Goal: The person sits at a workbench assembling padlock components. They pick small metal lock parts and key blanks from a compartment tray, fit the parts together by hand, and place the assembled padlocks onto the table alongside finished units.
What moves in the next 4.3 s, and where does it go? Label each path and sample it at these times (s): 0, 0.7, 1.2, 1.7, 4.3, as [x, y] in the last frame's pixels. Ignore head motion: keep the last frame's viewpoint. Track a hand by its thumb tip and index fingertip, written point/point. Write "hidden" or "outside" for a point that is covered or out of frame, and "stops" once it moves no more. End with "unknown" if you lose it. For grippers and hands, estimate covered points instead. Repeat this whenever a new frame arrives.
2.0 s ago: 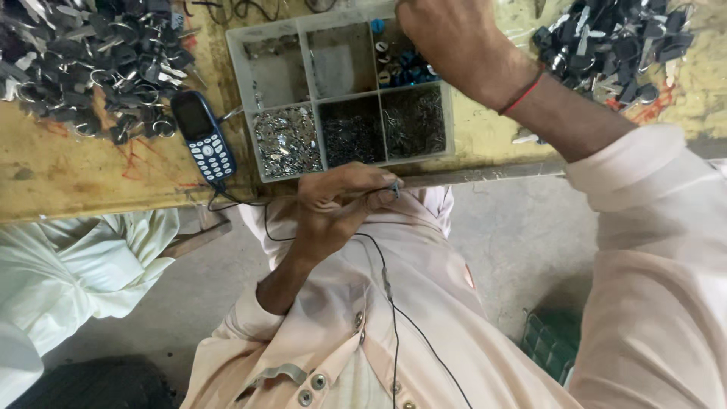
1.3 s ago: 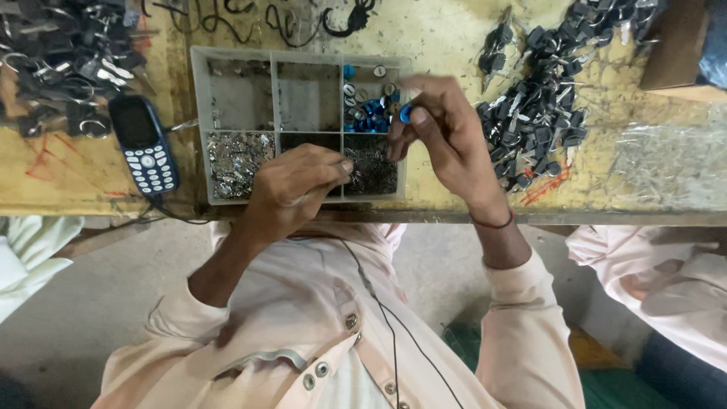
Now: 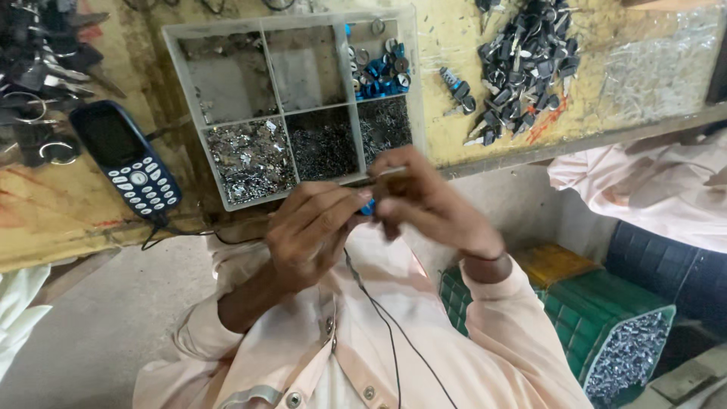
grey lock cylinder: [360, 207] [355, 179] [330, 150] [321, 156] hidden
blue lock cap: [368, 207] [363, 180] [324, 144] [312, 149] hidden
blue-capped lock cylinder with keys: [458, 91] [384, 138] [345, 155] [339, 182] hidden
left hand: [354, 211]/[354, 190] [343, 190]/[355, 163] [332, 184]/[333, 163] [335, 190]/[334, 178] unknown
right hand: [388, 180]/[393, 147] [390, 158]/[413, 129] [347, 173]/[368, 161] [337, 229]/[342, 164] unknown

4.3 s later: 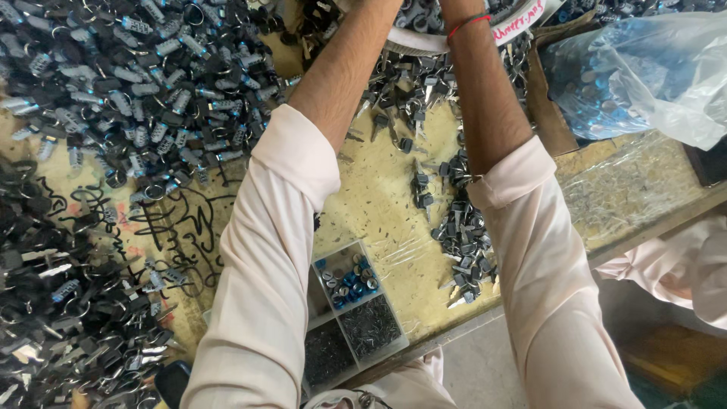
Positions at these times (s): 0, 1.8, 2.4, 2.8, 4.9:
handful of grey lock cylinders: hidden [308, 284] [270, 309] [293, 302] [270, 314]

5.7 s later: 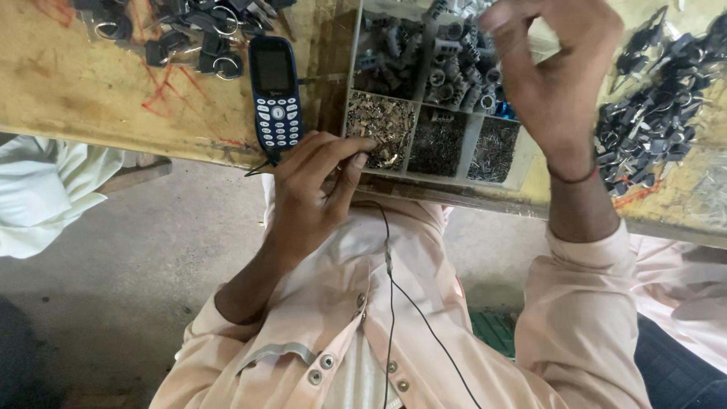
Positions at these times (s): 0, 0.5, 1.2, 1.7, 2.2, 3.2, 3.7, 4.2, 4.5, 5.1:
left hand: [361, 156]/[368, 145] [357, 163]/[364, 148] [360, 178]/[364, 163] [360, 147]/[372, 130] [370, 151]/[364, 145] [379, 162]/[380, 152] [367, 163]/[373, 148] [426, 166]/[431, 158] [431, 158]/[437, 144] [438, 167]/[448, 156]
right hand: [488, 14]/[472, 12] [435, 76]/[434, 73] unknown

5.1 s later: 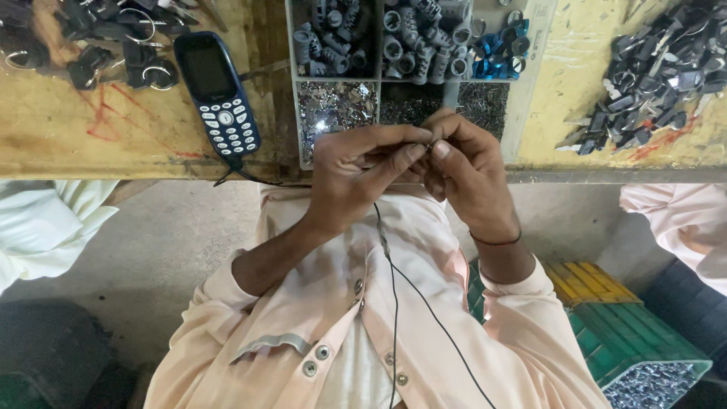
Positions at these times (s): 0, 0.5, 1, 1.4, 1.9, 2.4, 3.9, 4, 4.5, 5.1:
left hand: [414, 150]/[425, 134] [408, 169]/[408, 158] [412, 161]/[415, 152] [413, 171]/[417, 164] [408, 181]/[410, 170] [401, 181]/[405, 177] [416, 174]/[408, 171] [415, 170]/[406, 169] [417, 173]/[421, 158] [415, 177]/[425, 159]
right hand: [439, 144]/[434, 147] [432, 155]/[437, 138] [449, 153]/[455, 146] [432, 178]/[440, 168] [423, 180]/[421, 176] [472, 81]/[478, 58] [448, 167]/[431, 151] [449, 170]/[432, 151] [477, 97]/[479, 81] [472, 157]/[468, 139]

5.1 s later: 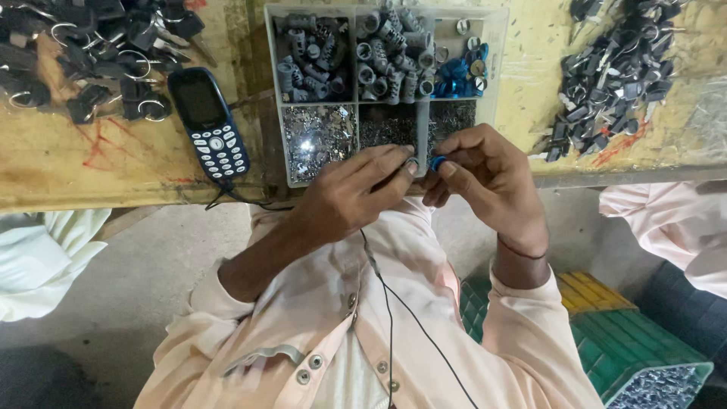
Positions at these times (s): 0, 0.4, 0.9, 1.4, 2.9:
grey lock cylinder: [409, 167] [409, 173] [392, 168] [374, 147] [511, 68]
blue lock cap: [437, 164] [422, 170] [401, 168] [384, 148] [513, 75]
left hand: [397, 190]/[405, 171] [400, 194]/[405, 178] [396, 176]/[407, 149] [376, 151]/[384, 135] [351, 150]/[350, 124]
right hand: [448, 168]/[443, 152] [434, 179]/[428, 161] [409, 168]/[406, 141] outside [556, 66]/[556, 39]

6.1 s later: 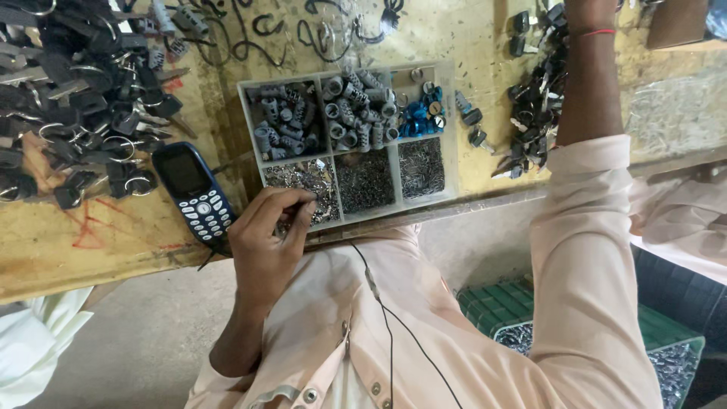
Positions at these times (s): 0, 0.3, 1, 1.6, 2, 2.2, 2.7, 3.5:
left hand: [313, 205]/[307, 196] [313, 207]/[310, 200] [346, 229]/[346, 214] [340, 214]/[345, 199] [358, 224]/[364, 211] [356, 212]/[362, 202] [368, 207]/[368, 195] [369, 205]/[367, 194]

